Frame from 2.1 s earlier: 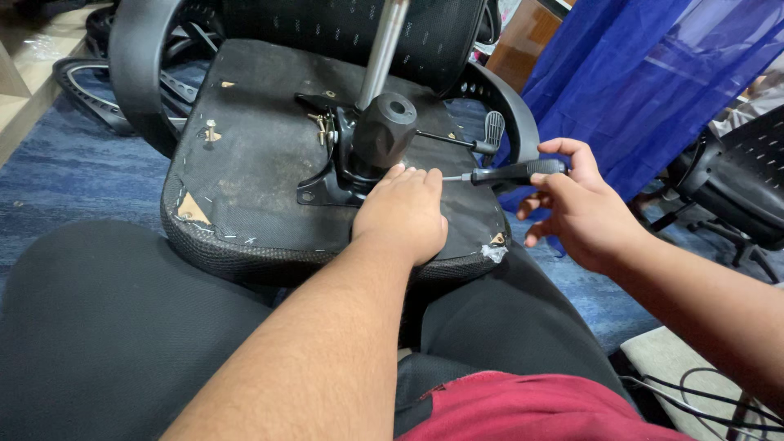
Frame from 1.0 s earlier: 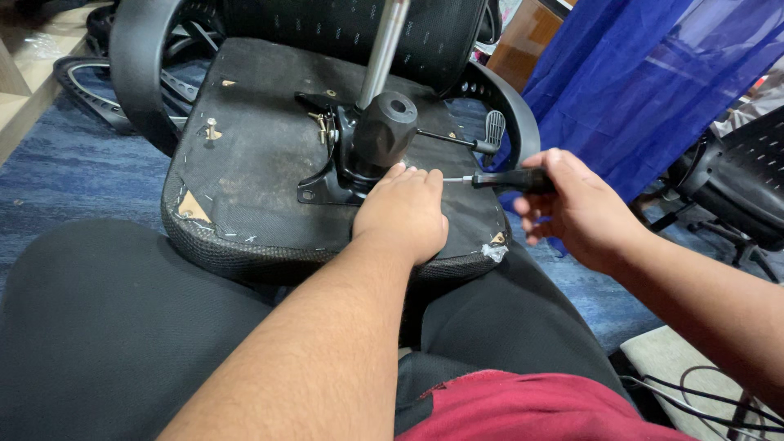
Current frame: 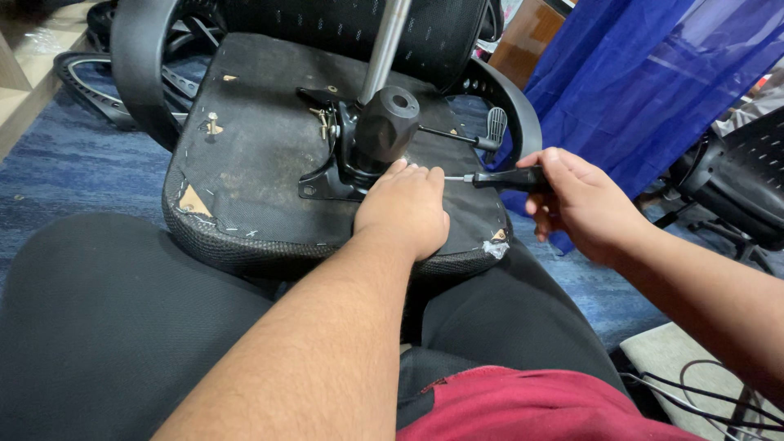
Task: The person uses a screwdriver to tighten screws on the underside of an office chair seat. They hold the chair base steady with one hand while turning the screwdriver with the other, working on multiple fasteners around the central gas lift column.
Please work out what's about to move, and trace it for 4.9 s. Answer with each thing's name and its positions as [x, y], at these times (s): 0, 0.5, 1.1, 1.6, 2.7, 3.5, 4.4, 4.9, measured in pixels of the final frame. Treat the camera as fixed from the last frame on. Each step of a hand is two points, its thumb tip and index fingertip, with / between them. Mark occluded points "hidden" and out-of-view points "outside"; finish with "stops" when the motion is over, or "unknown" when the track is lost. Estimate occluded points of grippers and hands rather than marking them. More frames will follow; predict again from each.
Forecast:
right hand: [543, 151]/[518, 163] [537, 154]/[520, 166] [537, 176]/[532, 152] [541, 180]/[533, 161] [543, 178]/[536, 153] [542, 185]/[538, 151] [547, 155]/[521, 168] [537, 169]/[519, 176]

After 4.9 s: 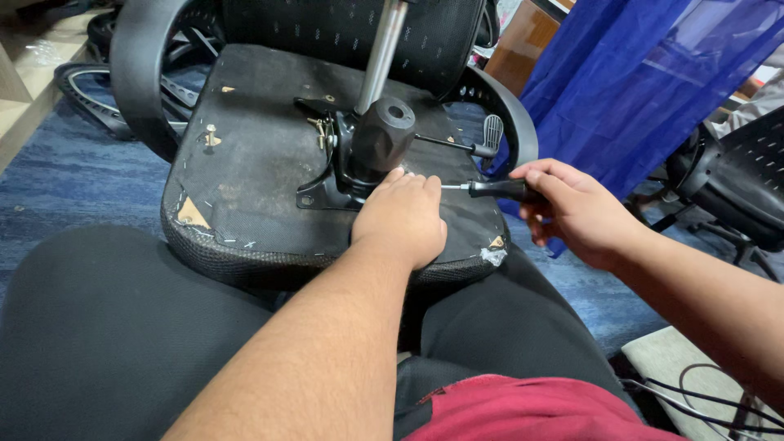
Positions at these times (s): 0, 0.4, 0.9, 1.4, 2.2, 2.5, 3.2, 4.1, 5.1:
right hand: [533, 174]/[516, 180] [537, 158]/[510, 177] [548, 156]/[509, 181] [545, 171]/[532, 167] [533, 184]/[530, 159] [532, 165]/[515, 177] [532, 187]/[530, 166] [535, 166]/[517, 174] [537, 158]/[513, 176]

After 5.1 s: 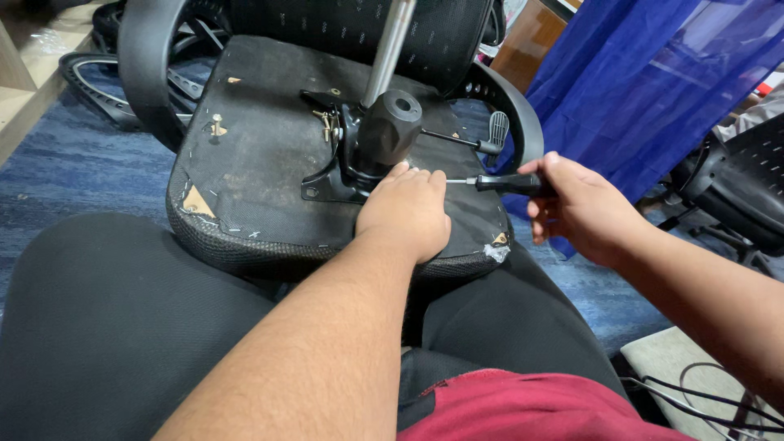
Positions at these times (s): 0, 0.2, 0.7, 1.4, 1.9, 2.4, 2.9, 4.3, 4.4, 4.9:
right hand: [543, 156]/[518, 173] [542, 178]/[533, 156] [543, 175]/[534, 163] [540, 190]/[535, 165] [542, 175]/[535, 150] [544, 175]/[538, 151] [542, 174]/[535, 152] [540, 166]/[522, 176] [543, 170]/[530, 170] [542, 170]/[529, 168]

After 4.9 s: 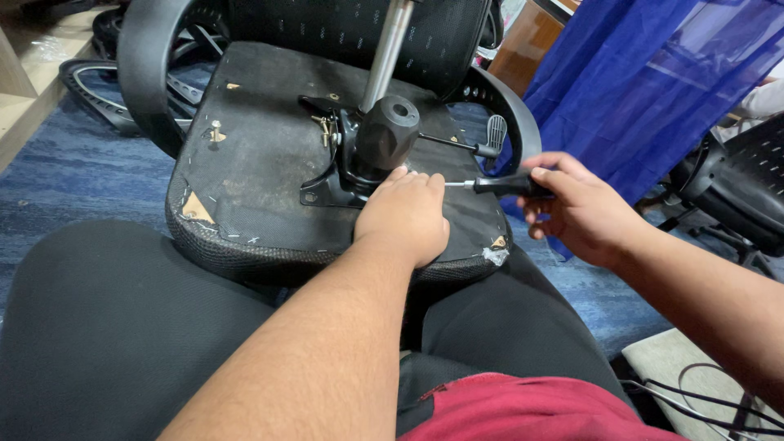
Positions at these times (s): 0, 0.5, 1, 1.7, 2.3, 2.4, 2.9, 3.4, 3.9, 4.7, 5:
black-handled screwdriver: [502, 185] [503, 184] [502, 184] [502, 177] [527, 158] [535, 149] [538, 139] [539, 133] [537, 131] [533, 137] [533, 159]
black chair tilt mechanism with gas lift column: [370, 145] [370, 140] [370, 142] [369, 143] [359, 137] [359, 137] [390, 135] [407, 143] [421, 147] [418, 150] [402, 154]
left hand: [443, 217]/[433, 195] [444, 217]/[432, 195] [443, 217]/[431, 195] [441, 216]/[432, 194] [439, 191]/[460, 130] [410, 160]/[380, 85] [430, 159]/[372, 114] [431, 177]/[393, 116] [448, 193]/[415, 126] [449, 185]/[412, 128] [445, 179]/[402, 132]
right hand: [540, 172]/[527, 170] [537, 167]/[522, 174] [545, 153]/[516, 173] [538, 182]/[530, 164] [570, 146]/[557, 147] [582, 139]/[570, 139] [590, 127]/[579, 128] [591, 124]/[579, 124] [591, 124]/[578, 121] [581, 134]/[568, 131] [581, 142]/[568, 142]

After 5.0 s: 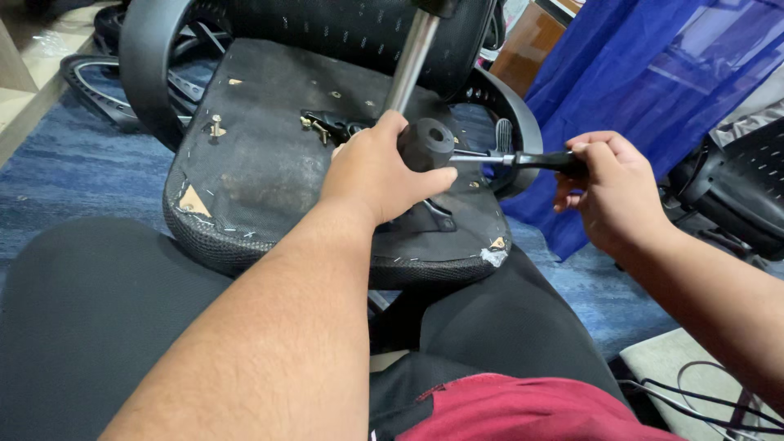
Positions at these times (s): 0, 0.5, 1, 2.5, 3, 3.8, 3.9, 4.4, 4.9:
black-handled screwdriver: [537, 160] [491, 171] [479, 177] [514, 175] [510, 166] [500, 182] [504, 179] [500, 183] [509, 174]
black chair tilt mechanism with gas lift column: [407, 153] [395, 160] [401, 167] [386, 171] [385, 169] stops
left hand: [450, 179]/[406, 131] [412, 90]/[390, 154] [436, 107]/[401, 118] [472, 200]/[486, 143] [462, 209]/[459, 175] [463, 204]/[461, 182] stops
right hand: [585, 144]/[572, 144] [524, 170]/[513, 163] [513, 170]/[498, 176] [527, 183]/[516, 165] [547, 174]/[536, 151] [544, 162]/[521, 167] [540, 175]/[531, 156] [544, 166]/[525, 168] [550, 181]/[544, 145]

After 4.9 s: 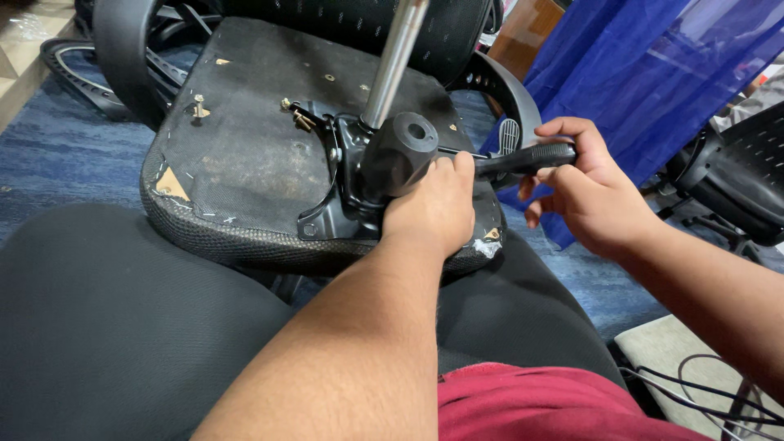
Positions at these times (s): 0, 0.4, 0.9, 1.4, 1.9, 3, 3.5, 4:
right hand: [548, 169]/[542, 132] [544, 159]/[541, 135] [540, 158]/[526, 141] [542, 163]/[531, 148] [544, 160]/[530, 151] [552, 155]/[543, 144] [552, 157]/[543, 136] [545, 168]/[544, 135]

